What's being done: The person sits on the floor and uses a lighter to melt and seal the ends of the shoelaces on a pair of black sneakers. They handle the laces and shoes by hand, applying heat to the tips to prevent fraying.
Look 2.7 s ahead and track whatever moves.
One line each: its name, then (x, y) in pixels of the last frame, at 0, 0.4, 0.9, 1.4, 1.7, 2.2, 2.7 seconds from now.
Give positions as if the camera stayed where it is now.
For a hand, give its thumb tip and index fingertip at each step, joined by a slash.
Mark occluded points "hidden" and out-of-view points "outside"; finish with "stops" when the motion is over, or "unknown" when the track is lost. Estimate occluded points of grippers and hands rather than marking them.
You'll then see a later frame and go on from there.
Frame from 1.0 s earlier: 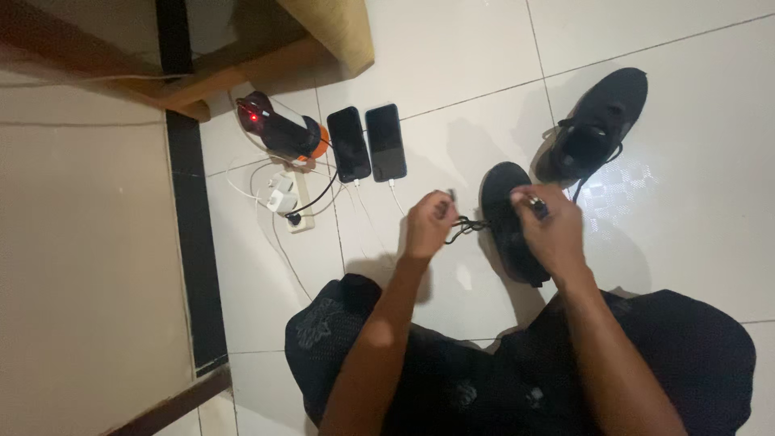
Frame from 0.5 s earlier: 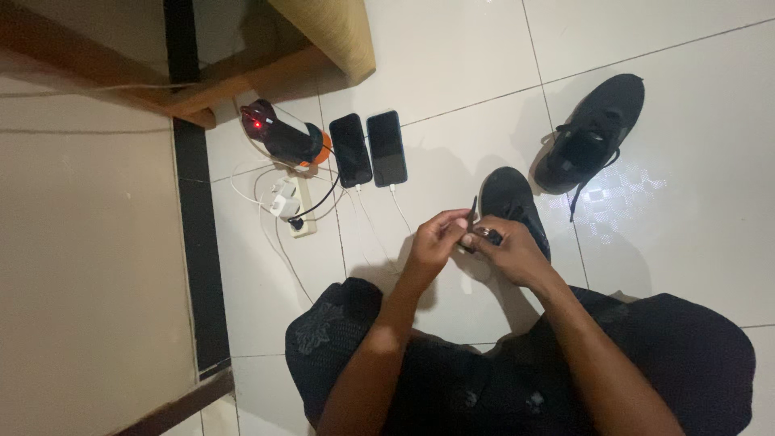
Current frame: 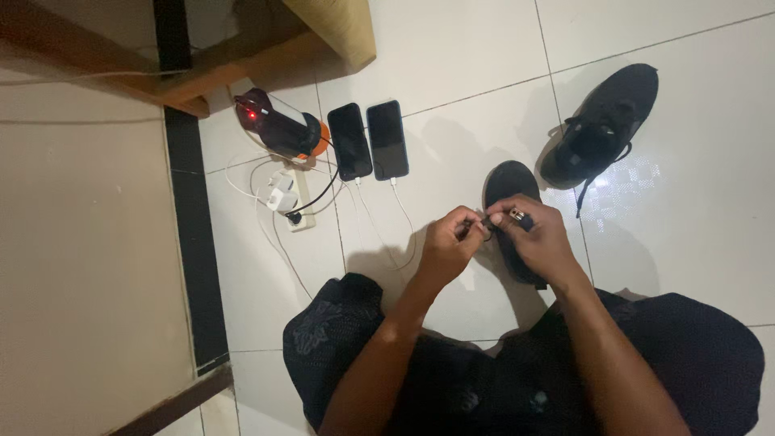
black lighter with metal top: (521, 219) (520, 219) (503, 227) (502, 228) (503, 227) (521, 217) (520, 217)
left hand: (482, 225)/(485, 226) (486, 221)/(487, 215) (476, 216)/(477, 211) (484, 221)/(484, 215) (486, 223)/(486, 220) (485, 223)/(488, 232) (482, 227)/(485, 224)
right hand: (493, 217)/(490, 208) (495, 214)/(495, 215) (511, 205)/(501, 220) (512, 212)/(501, 222) (512, 208)/(500, 222) (493, 218)/(494, 219) (495, 218)/(494, 221)

